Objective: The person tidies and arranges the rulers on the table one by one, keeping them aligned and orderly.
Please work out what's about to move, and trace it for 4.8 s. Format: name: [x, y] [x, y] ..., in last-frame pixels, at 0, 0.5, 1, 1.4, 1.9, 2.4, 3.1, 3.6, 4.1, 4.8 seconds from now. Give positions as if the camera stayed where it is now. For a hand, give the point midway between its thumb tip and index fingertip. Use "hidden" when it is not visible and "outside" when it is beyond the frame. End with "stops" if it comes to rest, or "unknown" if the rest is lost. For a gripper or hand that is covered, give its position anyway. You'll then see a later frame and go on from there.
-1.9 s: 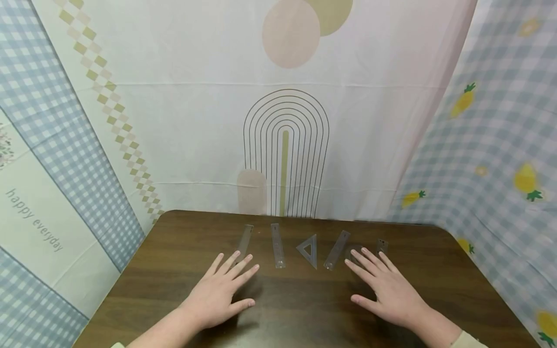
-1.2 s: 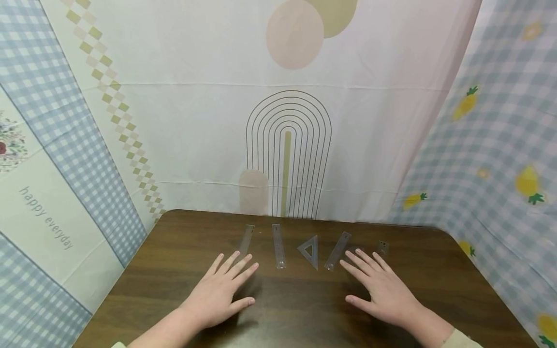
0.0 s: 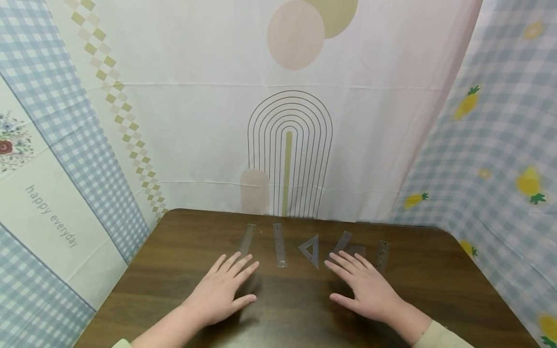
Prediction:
right hand: [328, 278] [322, 273] [312, 268] unknown

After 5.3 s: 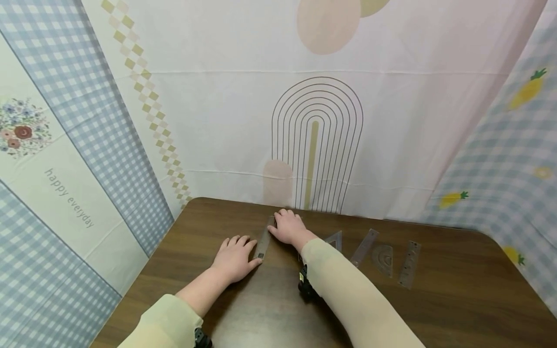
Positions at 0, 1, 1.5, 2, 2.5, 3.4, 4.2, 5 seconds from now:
clear straight ruler with dark sticker: [265, 238] [266, 238] [267, 236] [266, 235] [266, 235] [270, 237] [274, 238] [279, 248]
right hand: [273, 220] [274, 222] [277, 218] [276, 215] [276, 214] [280, 213] [285, 214] [289, 221]

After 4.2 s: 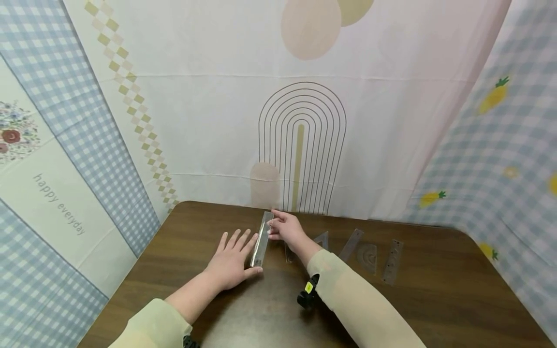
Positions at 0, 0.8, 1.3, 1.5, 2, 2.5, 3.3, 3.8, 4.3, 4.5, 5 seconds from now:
clear straight ruler with dark sticker: [262, 239] [267, 249] [267, 258] [267, 264] [263, 278] [262, 287] [262, 295] stops
right hand: [273, 216] [277, 222] [278, 230] [277, 235] [273, 249] [271, 257] [271, 265] [271, 270] stops

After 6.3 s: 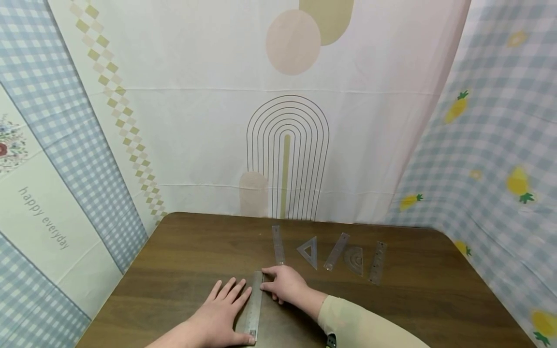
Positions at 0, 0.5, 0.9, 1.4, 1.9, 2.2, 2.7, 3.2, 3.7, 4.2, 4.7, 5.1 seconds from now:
right hand: [262, 279] [262, 279] [262, 279] [262, 278] [265, 278] [269, 277] [281, 273] [290, 272] [295, 267] [296, 262] [298, 257] [298, 253]

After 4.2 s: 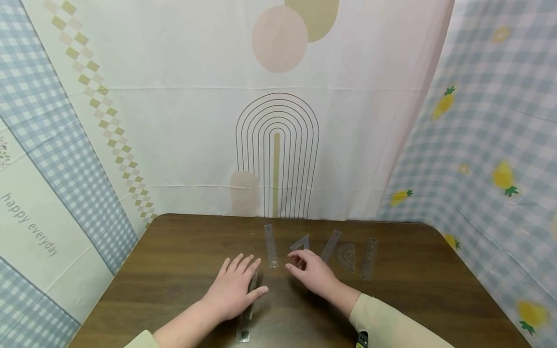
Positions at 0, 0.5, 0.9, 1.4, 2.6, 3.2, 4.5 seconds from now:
left hand: [266, 272] [266, 268] [263, 262] [264, 258] unknown
right hand: [289, 261] [291, 255] [291, 251] [289, 245] [281, 234] [276, 232] [271, 229]

